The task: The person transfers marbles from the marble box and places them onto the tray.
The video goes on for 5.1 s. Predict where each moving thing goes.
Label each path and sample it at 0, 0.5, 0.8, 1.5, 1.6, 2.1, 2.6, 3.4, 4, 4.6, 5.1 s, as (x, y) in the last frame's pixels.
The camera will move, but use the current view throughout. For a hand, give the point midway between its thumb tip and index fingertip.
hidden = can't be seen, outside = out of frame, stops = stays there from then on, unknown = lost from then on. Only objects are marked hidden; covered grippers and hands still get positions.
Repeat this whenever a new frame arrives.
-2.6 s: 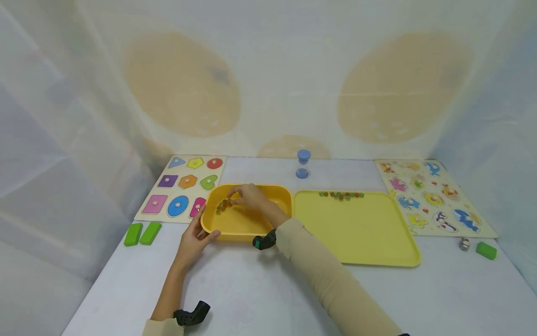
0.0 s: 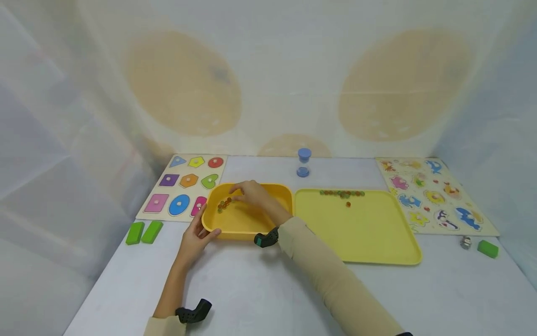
green marble: hidden hidden (235, 206) (326, 199) (336, 207) (365, 258) stops
red marble: hidden hidden hidden (233, 200) (233, 200) (233, 200) (233, 200) (236, 201) (300, 189) (343, 206) (343, 206)
right hand: (232, 196) (235, 200) (236, 204) (326, 200) (337, 207) (330, 204) (249, 190) (236, 203) (300, 191) (335, 205) (260, 183)

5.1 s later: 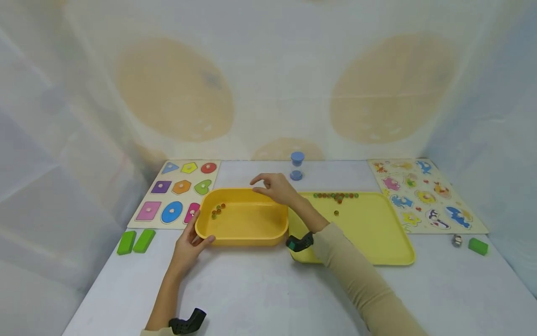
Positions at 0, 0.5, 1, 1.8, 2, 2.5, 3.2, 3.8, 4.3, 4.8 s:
red marble: (223, 205) (223, 205) (223, 211) (330, 206) (341, 216) hidden hidden hidden hidden hidden
red marble: hidden (218, 211) (218, 211) (218, 211) (218, 211) (218, 211) (218, 211) (219, 214) (268, 196) (336, 216)
right hand: (254, 188) (223, 202) (224, 211) (329, 208) (339, 215) (295, 189) (217, 202) (220, 214) (270, 199) (335, 215)

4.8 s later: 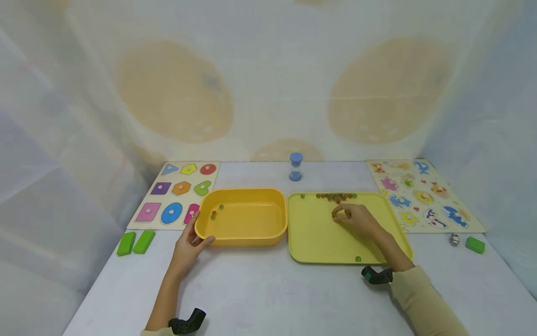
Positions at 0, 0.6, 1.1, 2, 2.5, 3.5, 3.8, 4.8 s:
green marble: (222, 206) (222, 206) (222, 206) (245, 198) (334, 212) (336, 207) (336, 207) hidden
red marble: (214, 213) (214, 213) (214, 213) (214, 213) (214, 213) (214, 213) (214, 213) (279, 196)
right hand: (333, 215) (245, 192) (223, 203) (247, 199) (333, 212) (224, 202) (214, 212) (280, 198)

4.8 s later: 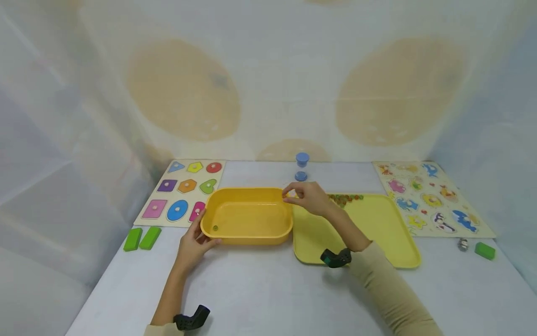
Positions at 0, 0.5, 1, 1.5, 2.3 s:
red marble: (284, 197) (341, 217) (343, 221) (346, 225) (346, 225)
green marble: (215, 228) (215, 228) (215, 228) (215, 228) (241, 208)
right hand: (284, 199) (339, 218) (321, 205) (263, 194) (244, 207)

